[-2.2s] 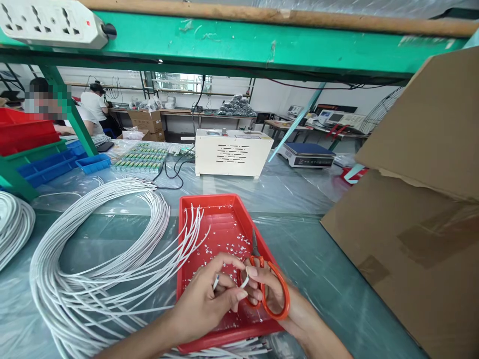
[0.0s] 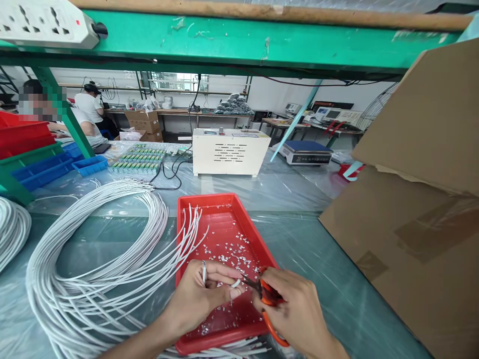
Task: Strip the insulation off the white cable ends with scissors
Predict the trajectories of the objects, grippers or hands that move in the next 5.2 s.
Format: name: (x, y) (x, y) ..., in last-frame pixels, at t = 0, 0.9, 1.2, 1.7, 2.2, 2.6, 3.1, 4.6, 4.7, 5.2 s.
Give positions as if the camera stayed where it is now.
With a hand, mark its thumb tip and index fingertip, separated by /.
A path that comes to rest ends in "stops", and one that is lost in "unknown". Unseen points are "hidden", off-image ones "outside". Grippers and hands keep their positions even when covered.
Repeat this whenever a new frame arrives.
orange-handled scissors: (266, 298) (262, 295) (262, 296) (264, 299) (271, 306) (263, 300) (273, 298) (262, 285) (260, 283) (265, 277)
white cable: (236, 284) (236, 287) (235, 286) (236, 286) (237, 285) (238, 288) (243, 286) (244, 291) (243, 290) (234, 277)
left hand: (246, 292)/(241, 279) (247, 294)/(243, 280) (248, 295)/(244, 281) (247, 298)/(243, 282) (246, 295)/(244, 271) (254, 312)/(249, 279) (245, 288)/(244, 289) (242, 295)/(248, 296) (244, 292)/(246, 297) (240, 280)/(234, 285)
right hand: (260, 289)/(272, 303) (256, 283)/(268, 298) (256, 285)/(269, 301) (255, 284)/(269, 306) (259, 291)/(268, 309) (244, 289)/(253, 305) (248, 283)/(252, 294) (244, 274)/(248, 287) (243, 273)/(246, 284) (244, 269)/(250, 281)

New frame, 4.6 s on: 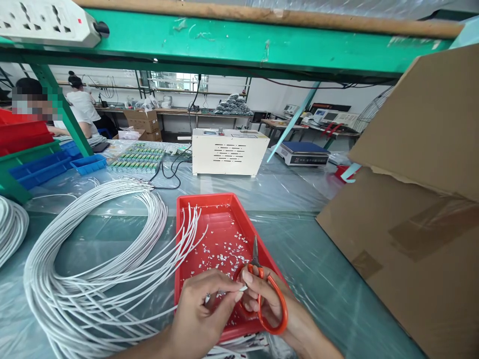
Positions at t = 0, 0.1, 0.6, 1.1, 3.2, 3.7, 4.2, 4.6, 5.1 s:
orange-handled scissors: (260, 282) (258, 280) (264, 275) (251, 285) hidden hidden (271, 264) (260, 273) (263, 282)
white cable: (242, 288) (242, 287) (233, 275) (229, 275) hidden hidden (204, 261) (224, 267) (237, 274)
left hand: (241, 292)/(247, 294) (243, 289)/(244, 294) (239, 277)/(233, 283) (233, 273)/(230, 280) unknown

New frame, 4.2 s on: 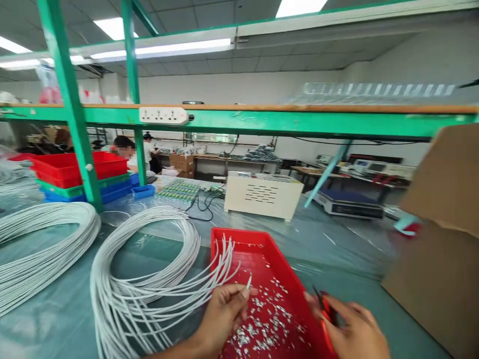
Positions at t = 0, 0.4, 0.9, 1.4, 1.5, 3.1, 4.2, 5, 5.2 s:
orange-handled scissors: (326, 315) (314, 315) (318, 330) (327, 341) (318, 340) (307, 351) (310, 336) (312, 343) (312, 343)
white cable: (248, 285) (270, 296) (285, 312) (278, 307) (274, 300) (254, 272) (279, 295) (282, 310) (283, 309)
left hand: (251, 287)/(260, 295) (278, 298)/(281, 302) (289, 310)/(291, 320) (289, 309)/(299, 332) (282, 299)/(285, 311) (263, 271)/(267, 285) (283, 293)/(289, 308) (283, 309)/(288, 319) (288, 308)/(292, 328)
right hand: (310, 306)/(315, 306) (283, 303)/(277, 292) (285, 317)/(286, 310) (303, 321)/(303, 320) (301, 328)/(294, 324) (281, 335)/outside (287, 320)/(318, 348) (286, 325)/(321, 352) (287, 324)/(324, 352)

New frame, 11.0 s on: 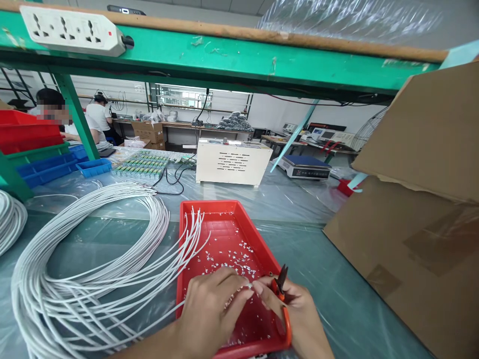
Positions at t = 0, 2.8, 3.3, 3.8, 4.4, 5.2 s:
orange-handled scissors: (281, 298) hidden (289, 322) (277, 324) (276, 304) (273, 300)
white cable: (248, 286) (228, 261) (229, 265) (238, 278) (244, 285) (236, 275)
left hand: (248, 292)/(250, 298) (242, 270)/(245, 289) (244, 273)/(242, 294) (249, 287)/(247, 304) (257, 297)/(266, 316) (249, 281)/(241, 296)

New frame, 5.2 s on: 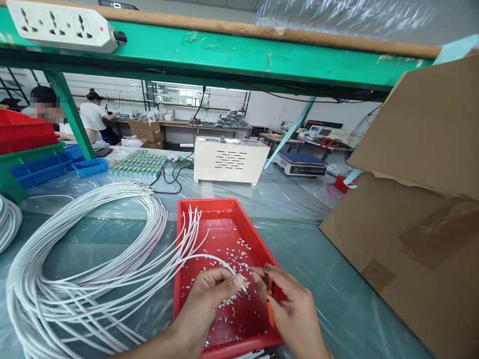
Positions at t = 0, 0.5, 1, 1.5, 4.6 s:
orange-handled scissors: (269, 296) (271, 315) (277, 304) (275, 317) (273, 324)
white cable: (233, 272) (236, 279) (232, 277) (223, 261) (219, 259)
left hand: (245, 278)/(238, 293) (245, 281)/(247, 289) (237, 268)/(241, 287) (232, 262)/(234, 280) (229, 260)/(231, 286)
right hand: (261, 284)/(251, 276) (262, 304)/(247, 295) (247, 301)/(243, 295) (248, 303)/(247, 312) (247, 309)/(256, 329)

